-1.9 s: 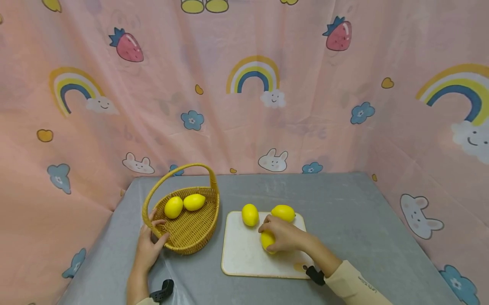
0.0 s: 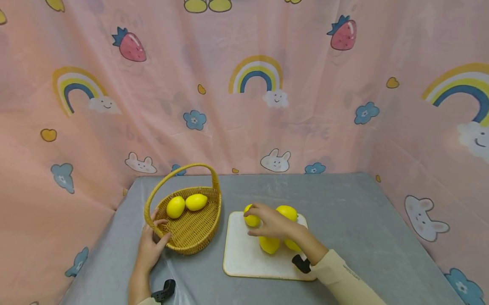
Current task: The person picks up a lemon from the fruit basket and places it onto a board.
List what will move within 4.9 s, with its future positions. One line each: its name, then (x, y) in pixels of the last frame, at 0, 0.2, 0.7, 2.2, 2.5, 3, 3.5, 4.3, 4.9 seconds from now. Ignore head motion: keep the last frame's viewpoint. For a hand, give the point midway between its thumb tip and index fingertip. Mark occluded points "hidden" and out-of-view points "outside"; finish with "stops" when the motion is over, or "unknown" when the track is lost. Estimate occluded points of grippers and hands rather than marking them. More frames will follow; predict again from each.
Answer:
yellow lemon: (196, 202) (196, 202) (196, 202) (194, 207) (192, 211) (191, 223) (195, 226) (193, 227) (197, 214)
right hand: (252, 225) (243, 218) (214, 209) (201, 204) (197, 212) (194, 227) (199, 230) (197, 227) (201, 212)

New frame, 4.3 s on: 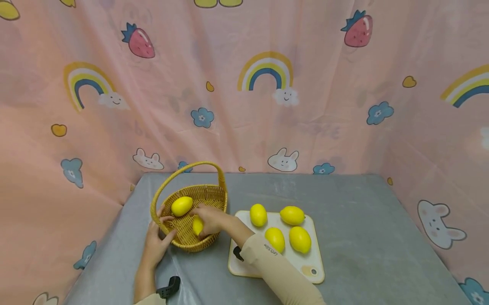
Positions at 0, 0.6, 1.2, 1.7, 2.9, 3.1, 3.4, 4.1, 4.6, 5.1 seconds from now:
yellow lemon: (199, 225) (203, 213) (223, 220) (237, 225) (249, 243) (250, 243) (249, 244) (247, 246) (245, 245) (243, 239)
right hand: (202, 225) (207, 211) (226, 217) (240, 221) (252, 239) (253, 239) (252, 240) (250, 240) (249, 238) (247, 232)

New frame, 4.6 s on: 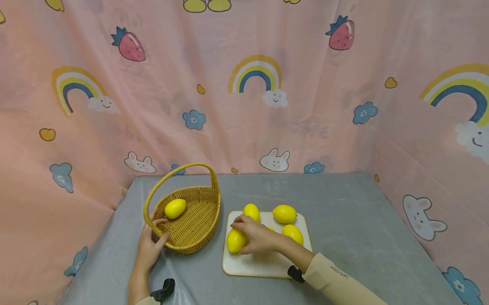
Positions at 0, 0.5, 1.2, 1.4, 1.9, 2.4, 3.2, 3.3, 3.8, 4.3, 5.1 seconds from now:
yellow lemon: (175, 208) (175, 208) (175, 208) (175, 208) (175, 208) (173, 209) (175, 228) (176, 228) (177, 236) (180, 234) (182, 223)
right hand: (242, 238) (241, 232) (218, 211) (208, 205) (186, 204) (181, 211) (182, 227) (183, 228) (180, 237) (183, 234) (186, 223)

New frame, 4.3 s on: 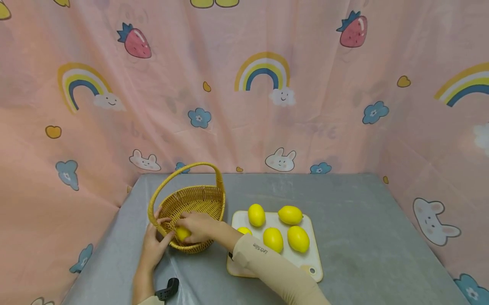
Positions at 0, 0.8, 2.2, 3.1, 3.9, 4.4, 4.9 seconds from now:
yellow lemon: (184, 233) (187, 222) (244, 220) (294, 251) (294, 268) stops
right hand: (187, 233) (191, 222) (249, 218) (299, 248) (297, 265) stops

